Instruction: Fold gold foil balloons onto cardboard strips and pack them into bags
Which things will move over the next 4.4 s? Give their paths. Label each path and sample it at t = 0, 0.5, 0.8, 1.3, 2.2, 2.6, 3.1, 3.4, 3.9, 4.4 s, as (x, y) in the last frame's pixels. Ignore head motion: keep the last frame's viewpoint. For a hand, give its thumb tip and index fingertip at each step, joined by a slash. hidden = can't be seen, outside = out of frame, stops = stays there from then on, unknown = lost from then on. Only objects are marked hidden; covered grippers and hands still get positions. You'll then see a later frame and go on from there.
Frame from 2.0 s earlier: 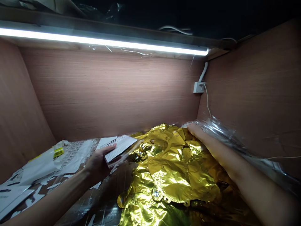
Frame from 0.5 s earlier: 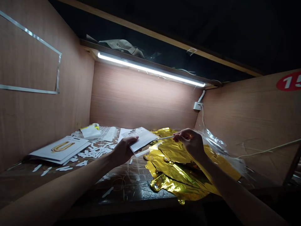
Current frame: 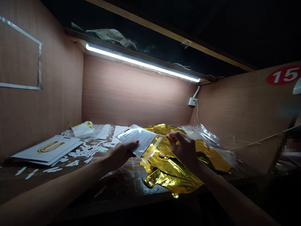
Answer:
clear bag with white printed card: (137, 140) (141, 151) (142, 149) (141, 155) (138, 153) (140, 153) (141, 153) (143, 155) stops
left hand: (139, 142)/(139, 144) (145, 156)/(148, 152) (143, 153)/(139, 152) (137, 162)/(133, 159) (135, 165)/(131, 164) (135, 166)/(132, 165) (136, 165)/(132, 165) (140, 167)/(133, 165) (140, 166)/(132, 165) (141, 160)/(134, 164)
right hand: (169, 138)/(168, 140) (159, 166)/(151, 149) (154, 158)/(154, 155) (139, 171)/(137, 173) (137, 171)/(133, 173) (139, 171)/(135, 174) (139, 173)/(138, 174) (159, 146)/(159, 152) (166, 168)/(154, 163) (158, 164)/(157, 167)

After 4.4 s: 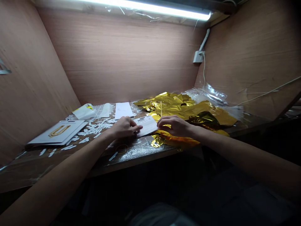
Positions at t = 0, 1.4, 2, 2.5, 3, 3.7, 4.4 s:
left hand: (144, 129)/(138, 133) (144, 137)/(145, 136) (148, 135)/(153, 135) (148, 134)/(153, 132) (148, 133)/(151, 133) (149, 134)/(149, 136) unknown

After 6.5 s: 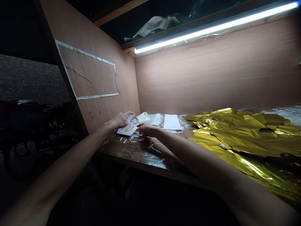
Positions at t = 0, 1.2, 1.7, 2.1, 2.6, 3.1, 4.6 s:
gold foil balloon: hidden hidden hidden hidden (236, 141) (240, 138) (219, 125)
left hand: (127, 122)/(133, 116) (135, 124)/(136, 125) (126, 132)/(134, 122) unknown
right hand: (136, 133)/(134, 130) (132, 125)/(132, 126) (133, 121)/(133, 122) (139, 129)/(138, 126) (247, 137)/(235, 126) (267, 150)/(263, 154) (242, 138)/(226, 123)

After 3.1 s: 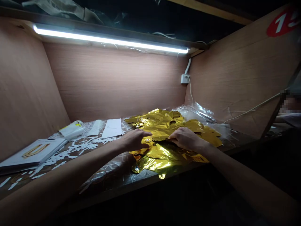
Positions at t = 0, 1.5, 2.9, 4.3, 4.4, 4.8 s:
gold foil balloon: (159, 135) (147, 127) (161, 88) (138, 120) (137, 124) (133, 132)
left hand: (149, 147)/(153, 135) (142, 136)/(145, 136) (142, 131)/(145, 130) (128, 114)/(128, 113) (126, 120)/(130, 119) (117, 140)/(129, 128)
right hand: (171, 139)/(170, 143) (160, 134)/(152, 125) (165, 80)/(162, 76) (144, 121)/(130, 112) (143, 124)/(129, 118) (138, 128)/(129, 127)

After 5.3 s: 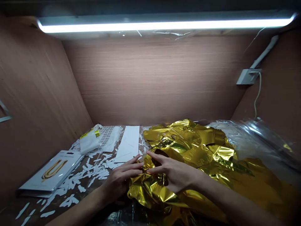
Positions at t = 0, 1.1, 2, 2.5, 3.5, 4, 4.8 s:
gold foil balloon: (153, 187) (170, 181) (172, 162) (163, 163) (164, 166) (167, 167) (169, 171)
left hand: (135, 177)/(145, 174) (143, 195)/(153, 193) (145, 170)/(132, 180) (149, 168)/(137, 176) (146, 168)/(138, 157) (149, 176)/(152, 162) (154, 184)/(158, 167)
right hand: (165, 186)/(146, 177) (189, 174)/(179, 162) (205, 145)/(190, 141) unknown

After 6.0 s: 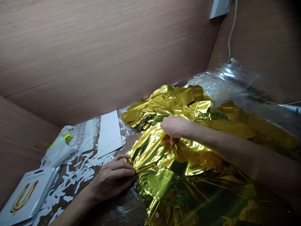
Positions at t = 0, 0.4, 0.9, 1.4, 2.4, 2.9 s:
left hand: (131, 176)/(136, 177) (139, 176)/(148, 166) (150, 173)/(154, 166) (152, 191)/(150, 171) (158, 173)/(148, 165) unknown
right hand: (174, 140)/(173, 136) (176, 142)/(172, 137) (173, 143)/(172, 137) (175, 148)/(172, 137) (145, 130)/(145, 127) (143, 152)/(148, 160)

